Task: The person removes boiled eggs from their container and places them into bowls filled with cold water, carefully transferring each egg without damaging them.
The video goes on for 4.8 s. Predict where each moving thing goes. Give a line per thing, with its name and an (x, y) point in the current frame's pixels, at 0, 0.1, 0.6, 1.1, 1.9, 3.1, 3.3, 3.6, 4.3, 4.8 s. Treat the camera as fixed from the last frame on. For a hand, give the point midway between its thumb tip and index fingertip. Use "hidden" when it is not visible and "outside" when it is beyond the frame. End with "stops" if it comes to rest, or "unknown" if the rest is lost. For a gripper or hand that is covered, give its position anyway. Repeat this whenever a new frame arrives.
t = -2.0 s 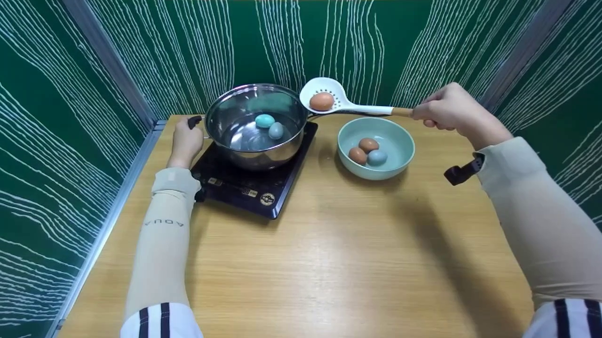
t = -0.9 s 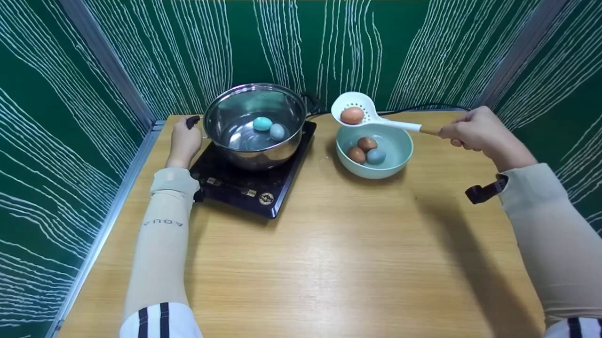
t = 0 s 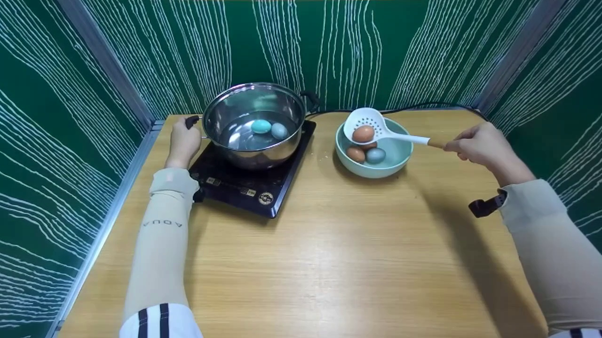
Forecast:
white slotted spoon with wooden handle: (388, 133) (388, 133) (392, 132) (400, 131) (396, 109) (343, 76) (332, 78) (318, 83) (302, 97) (295, 100)
brown egg: (363, 134) (363, 135) (368, 137) (360, 161) stops
right hand: (455, 145) (456, 145) (459, 145) (469, 145) (469, 128) (420, 91) (407, 91) (389, 92) (365, 100) (354, 101)

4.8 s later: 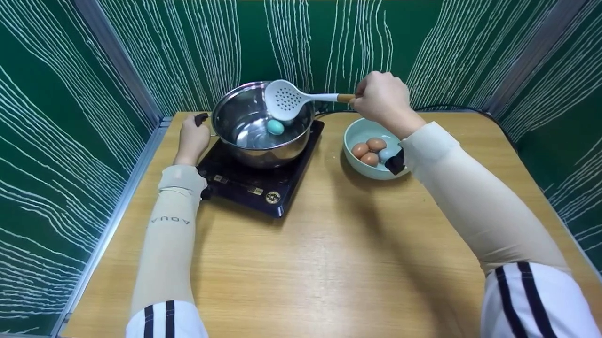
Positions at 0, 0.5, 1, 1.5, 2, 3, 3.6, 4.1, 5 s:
white slotted spoon with wooden handle: (306, 98) (303, 103) (291, 120) (284, 132) (274, 135) (280, 122) (295, 116) (311, 110) (336, 102)
turquoise egg: (275, 127) (275, 127) (265, 143) (261, 148) (239, 142) (243, 121) (260, 112) (275, 103) (299, 93)
right hand: (365, 99) (362, 103) (351, 112) (345, 115) (342, 122) (349, 123) (366, 120) (382, 116) (409, 112)

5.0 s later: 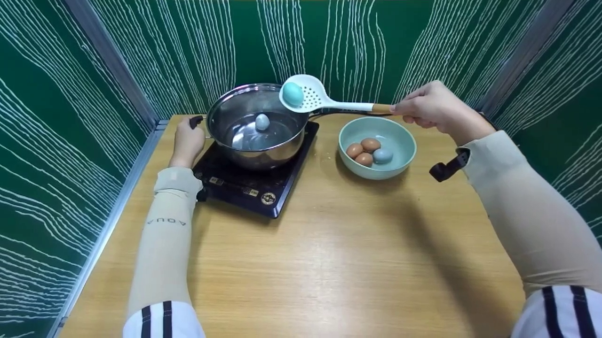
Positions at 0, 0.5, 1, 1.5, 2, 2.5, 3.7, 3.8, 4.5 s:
white slotted spoon with wooden handle: (329, 103) (342, 103) (357, 102) (372, 104) (384, 114) (390, 131) (390, 145) (391, 143) (398, 126)
turquoise egg: (293, 95) (306, 92) (320, 89) (336, 92) (349, 102) (356, 119) (355, 152) (353, 152) (362, 159)
right hand: (402, 112) (414, 113) (430, 115) (445, 120) (455, 130) (458, 145) (464, 153) (465, 152) (468, 143)

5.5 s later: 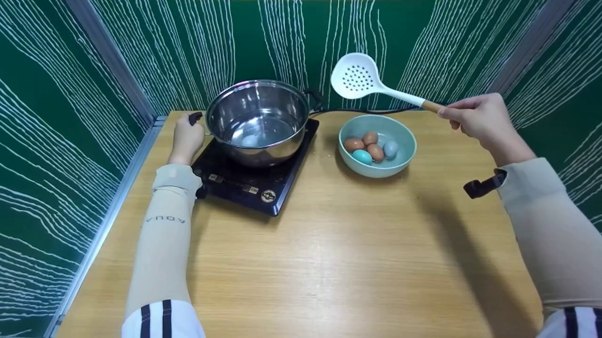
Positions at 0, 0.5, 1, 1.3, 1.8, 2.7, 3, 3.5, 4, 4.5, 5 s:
white slotted spoon with wooden handle: (380, 87) (358, 82) (332, 83) (318, 94) (303, 101) (293, 120) (291, 126) (278, 134) (275, 130) (283, 105) (287, 120)
right hand: (447, 108) (427, 101) (404, 96) (389, 98) (369, 100) (352, 99) (347, 100) (341, 109) (339, 110) (343, 92) (343, 99)

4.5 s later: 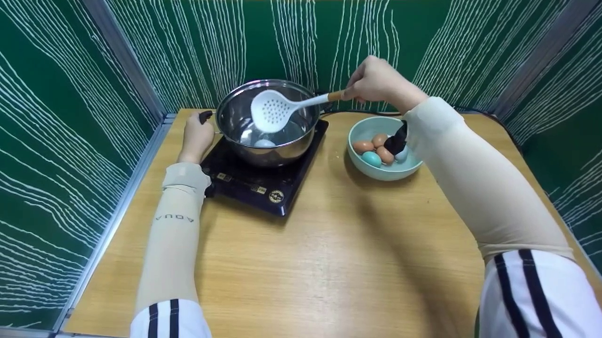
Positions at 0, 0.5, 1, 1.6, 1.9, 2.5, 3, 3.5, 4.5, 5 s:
white slotted spoon with wooden handle: (293, 105) (297, 120) (284, 135) (281, 138) (277, 134) (285, 118) (296, 110) (309, 107) (330, 105) (349, 100)
pale gray-blue egg: (264, 144) (264, 144) (255, 143) (244, 142) (239, 135) (248, 113) (260, 102) (271, 99) (291, 94) (308, 88)
right hand: (355, 94) (354, 101) (347, 112) (343, 118) (343, 119) (352, 113) (365, 108) (380, 110) (402, 110) (423, 108)

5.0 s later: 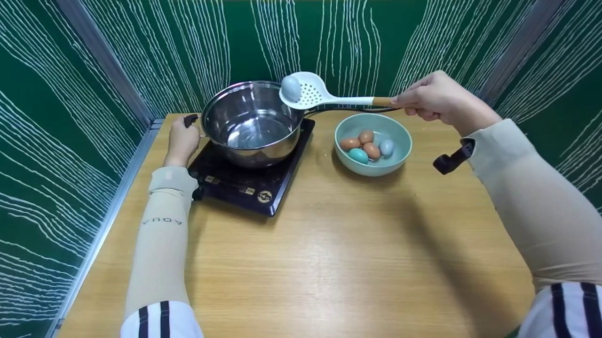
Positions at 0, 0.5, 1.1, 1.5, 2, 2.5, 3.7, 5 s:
white slotted spoon with wooden handle: (330, 99) (350, 96) (369, 98) (377, 106) (385, 118) (391, 130) (393, 149) (410, 144)
pale gray-blue egg: (291, 88) (311, 85) (329, 87) (338, 95) (346, 108) (354, 119) (355, 150) (364, 161)
right hand: (402, 103) (424, 102) (445, 109) (455, 118) (463, 131) (465, 143) (470, 156) (488, 152)

